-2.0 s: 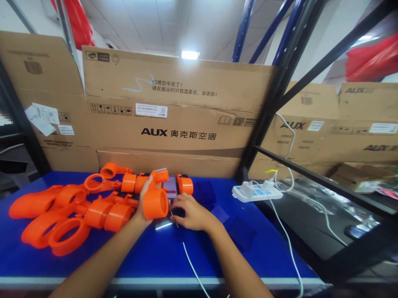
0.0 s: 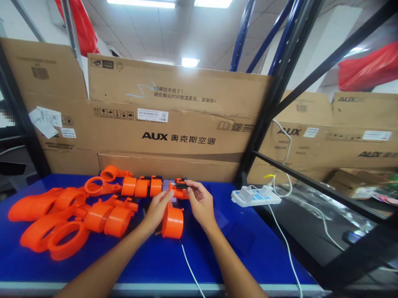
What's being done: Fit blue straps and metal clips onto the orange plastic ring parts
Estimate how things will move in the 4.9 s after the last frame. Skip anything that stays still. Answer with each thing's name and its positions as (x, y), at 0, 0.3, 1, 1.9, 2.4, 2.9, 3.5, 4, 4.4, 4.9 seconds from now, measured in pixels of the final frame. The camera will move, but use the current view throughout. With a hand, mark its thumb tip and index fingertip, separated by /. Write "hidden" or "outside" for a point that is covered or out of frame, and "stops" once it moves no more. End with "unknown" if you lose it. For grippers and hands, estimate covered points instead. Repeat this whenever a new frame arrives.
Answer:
orange plastic ring part: (174, 217) (174, 218) (166, 209) (163, 207) (171, 219) (177, 226) (175, 226) (172, 225) (174, 223) (173, 228)
black clip: (181, 186) (178, 188) (171, 182) (165, 179) (168, 187) (171, 192) (169, 192) (168, 190) (167, 189) (172, 194)
small blue plastic piece: hidden hidden hidden hidden (186, 191) (183, 194) (179, 194) (177, 194) (175, 194) (182, 196)
left hand: (173, 191)/(172, 201) (175, 192)/(175, 200) (163, 186)/(166, 196) (159, 185)/(164, 194) (172, 192)/(169, 191) (176, 196)/(174, 194) (175, 194)/(173, 195) (173, 192)/(170, 195) (172, 192)/(169, 195) (177, 197)/(178, 193)
right hand: (188, 188)/(187, 182) (185, 190)/(183, 186) (189, 191)/(185, 177) (181, 207)/(175, 202) (184, 190)/(185, 184) (182, 194)/(182, 190) (180, 197)/(177, 190) (181, 198)/(176, 187) (180, 199)/(174, 189) (184, 192)/(181, 187)

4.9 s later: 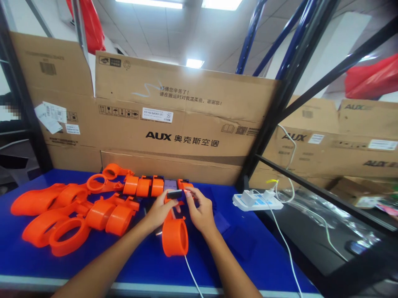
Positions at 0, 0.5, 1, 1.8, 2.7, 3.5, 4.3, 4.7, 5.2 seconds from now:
orange plastic ring part: (175, 229) (178, 231) (172, 230) (170, 222) (175, 220) (173, 215) (178, 205) (169, 191) (168, 193)
small blue plastic piece: (184, 197) (181, 195) (177, 197) (167, 192) (168, 190) (162, 187) hidden hidden hidden
blue strap sheet: hidden hidden hidden (209, 205) (192, 185) (179, 191) (181, 192) (182, 199) (180, 200)
left hand: (180, 199)/(180, 195) (184, 207)/(184, 190) (182, 200)/(184, 193) (167, 186)/(178, 192) (169, 187)/(179, 192) (165, 182)/(176, 182) (169, 187)/(167, 178) (173, 192)/(168, 178) (173, 192)/(167, 183)
right hand: (187, 194)/(183, 188) (189, 191)/(183, 189) (182, 194)/(183, 193) (207, 200)/(207, 196) (206, 187)/(205, 180) (180, 201)/(176, 184) (182, 199)/(181, 184) (178, 207)/(180, 187) (178, 206)/(180, 187)

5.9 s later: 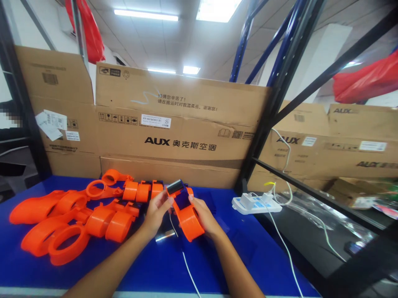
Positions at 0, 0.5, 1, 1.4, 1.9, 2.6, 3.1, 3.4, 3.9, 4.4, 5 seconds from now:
orange plastic ring part: (188, 217) (183, 198) (201, 187) (229, 191) (225, 198) (219, 196) (214, 193) stops
orange plastic ring part: (101, 190) (101, 190) (101, 190) (101, 190) (101, 190) (101, 190) (101, 190) (107, 190) (106, 182) (173, 192) (175, 206)
black clip: (175, 186) (161, 182) (186, 171) hidden hidden hidden hidden hidden hidden (213, 189) (213, 189)
blue strap sheet: (182, 199) (171, 190) (191, 177) hidden hidden hidden hidden hidden hidden hidden hidden
left hand: (174, 197)/(175, 190) (164, 188)/(162, 188) (167, 189)/(166, 189) (169, 193)/(168, 193) (171, 194)/(170, 193) (191, 231)/(195, 226) (126, 175)/(128, 175) (107, 191)/(109, 178) (114, 178)/(110, 167) (169, 204)/(173, 188) (179, 197)/(182, 200)
right hand: (190, 194)/(178, 201) (184, 202)/(185, 189) (204, 188)/(202, 188) (221, 188)/(227, 192) (223, 194)/(230, 193) (224, 191)/(233, 187) (217, 190)/(223, 183) (215, 190)/(219, 182) (210, 189)/(210, 182) (187, 191)/(185, 184) (192, 187)/(183, 185)

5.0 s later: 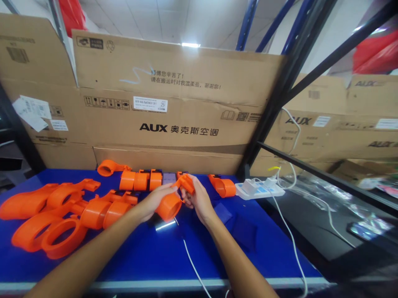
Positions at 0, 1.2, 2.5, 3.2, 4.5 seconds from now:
orange plastic ring part: (173, 199) (155, 210) (166, 220) (166, 220) hidden
thin metal strip: hidden (170, 213) (181, 183) (177, 183) hidden
left hand: (179, 187)/(182, 189) (160, 181)/(158, 191) (168, 187)/(168, 191) (167, 187)/(168, 191) unknown
right hand: (193, 176)/(183, 174) (176, 209)/(175, 213) (188, 185)/(186, 179) (191, 185)/(186, 182) (174, 202)/(172, 201)

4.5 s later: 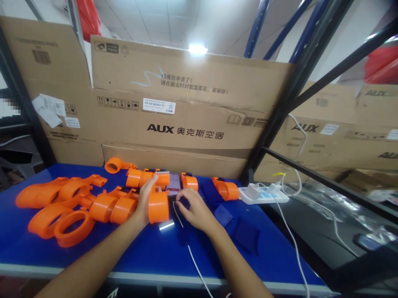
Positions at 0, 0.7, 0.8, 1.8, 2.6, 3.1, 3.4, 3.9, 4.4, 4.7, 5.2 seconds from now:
orange plastic ring part: hidden (173, 220) (174, 220) (166, 212) (170, 219) (168, 222) stops
black clip: (175, 204) (180, 187) (181, 187) (175, 183) (173, 188) stops
small blue plastic piece: hidden hidden hidden hidden hidden hidden hidden (184, 207) (189, 193) (188, 192) (184, 193)
right hand: (178, 201)/(177, 200) (184, 192)/(183, 186) (184, 192)/(183, 186) (187, 223)/(181, 223) (182, 211)/(178, 203) (181, 209)/(179, 205) (182, 211)/(178, 207) (186, 209)/(182, 206) (187, 191)/(190, 190) (188, 189)/(192, 189) (186, 198)/(185, 195)

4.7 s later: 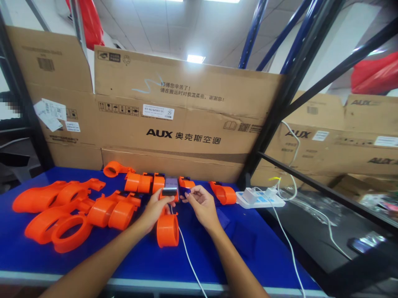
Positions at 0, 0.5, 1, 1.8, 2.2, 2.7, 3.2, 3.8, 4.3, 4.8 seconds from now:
orange plastic ring part: (167, 225) (168, 226) (169, 225) (169, 226) (170, 228) (169, 228) (169, 228) (168, 231) stops
small blue plastic piece: (186, 195) (181, 196) (180, 200) stops
left hand: (174, 196)/(173, 192) (175, 196)/(173, 193) (174, 195)/(172, 191) (174, 197)/(173, 192) (176, 198)/(174, 194) (176, 199)/(174, 195) (176, 199)/(175, 194) (173, 203)/(176, 193) (177, 211)/(180, 191) (182, 202)/(182, 192)
right hand: (186, 193)/(190, 193) (184, 202)/(183, 198) (180, 201)/(181, 200) (179, 201)/(182, 205) (180, 202)/(182, 206) (180, 203)/(182, 208) (179, 204)/(182, 209) (181, 203)/(185, 206) (185, 195)/(182, 190) (180, 197)/(186, 197)

